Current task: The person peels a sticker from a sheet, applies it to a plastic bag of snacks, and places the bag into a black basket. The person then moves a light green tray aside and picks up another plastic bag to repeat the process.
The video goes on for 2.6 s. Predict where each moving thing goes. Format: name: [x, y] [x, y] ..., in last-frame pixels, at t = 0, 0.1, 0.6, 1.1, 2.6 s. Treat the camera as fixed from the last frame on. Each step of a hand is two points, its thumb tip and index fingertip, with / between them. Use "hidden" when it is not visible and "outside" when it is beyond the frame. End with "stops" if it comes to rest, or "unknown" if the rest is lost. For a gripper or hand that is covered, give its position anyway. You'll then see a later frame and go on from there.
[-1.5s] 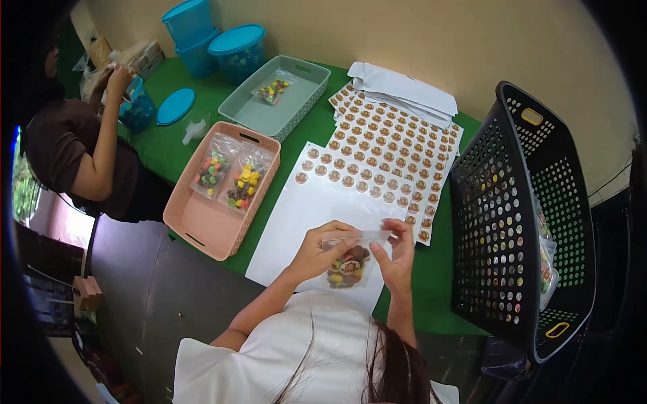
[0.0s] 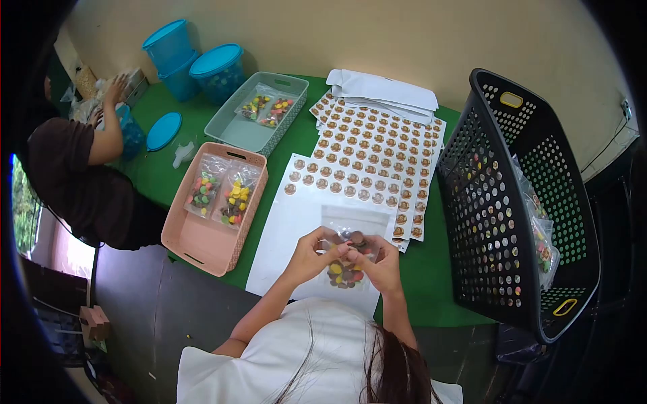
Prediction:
clear zip bag of colorful snacks with round sticker: [350, 250] [350, 251] [336, 235] [561, 186] hidden
left hand: [344, 247]/[341, 239] [344, 246]/[340, 242] [330, 242]/[326, 229] [322, 225]/[321, 216] [235, 212]/[215, 195]
right hand: [352, 254]/[354, 240] [349, 258]/[354, 239] [343, 260]/[348, 234] [536, 205]/[559, 208] [329, 258]/[330, 245]

